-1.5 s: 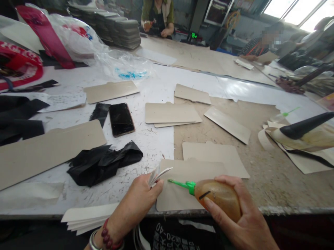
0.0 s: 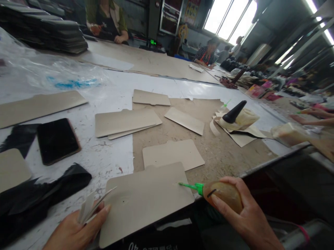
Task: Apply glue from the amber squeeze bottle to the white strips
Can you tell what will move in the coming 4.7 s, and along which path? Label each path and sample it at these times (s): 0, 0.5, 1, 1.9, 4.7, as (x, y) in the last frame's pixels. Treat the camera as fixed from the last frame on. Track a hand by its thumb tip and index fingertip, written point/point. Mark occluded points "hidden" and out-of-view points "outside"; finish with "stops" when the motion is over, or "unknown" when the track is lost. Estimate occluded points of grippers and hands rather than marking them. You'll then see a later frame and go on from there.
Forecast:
amber squeeze bottle with green nozzle: (222, 197) (220, 197) (174, 195) (156, 192) hidden
bunch of white strips: hidden hidden (80, 205) (113, 220) hidden
right hand: (215, 196)/(221, 184) (214, 197)/(218, 184) (167, 194)/(177, 178) (151, 192)/(158, 177) unknown

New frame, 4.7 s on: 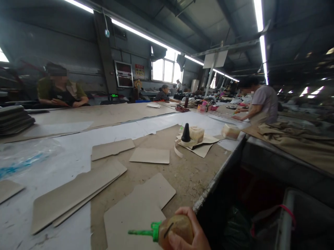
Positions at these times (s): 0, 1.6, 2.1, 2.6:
amber squeeze bottle with green nozzle: hidden (222, 167) (200, 179) hidden
bunch of white strips: hidden (207, 225) outside outside
beige tabbed cardboard panel: (154, 192) (154, 192) (144, 209) (132, 233)

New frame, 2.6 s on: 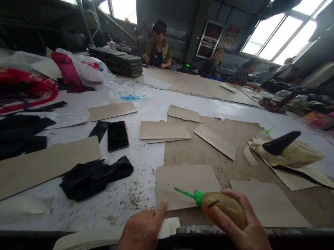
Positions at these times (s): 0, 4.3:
bunch of white strips: (163, 228) (143, 213)
beige tabbed cardboard panel: (188, 185) (170, 196)
left hand: (144, 224)/(164, 202) (128, 215)/(143, 192)

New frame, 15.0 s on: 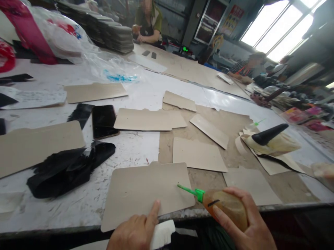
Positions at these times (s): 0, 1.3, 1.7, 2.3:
bunch of white strips: hidden (147, 238) (148, 238) (73, 242)

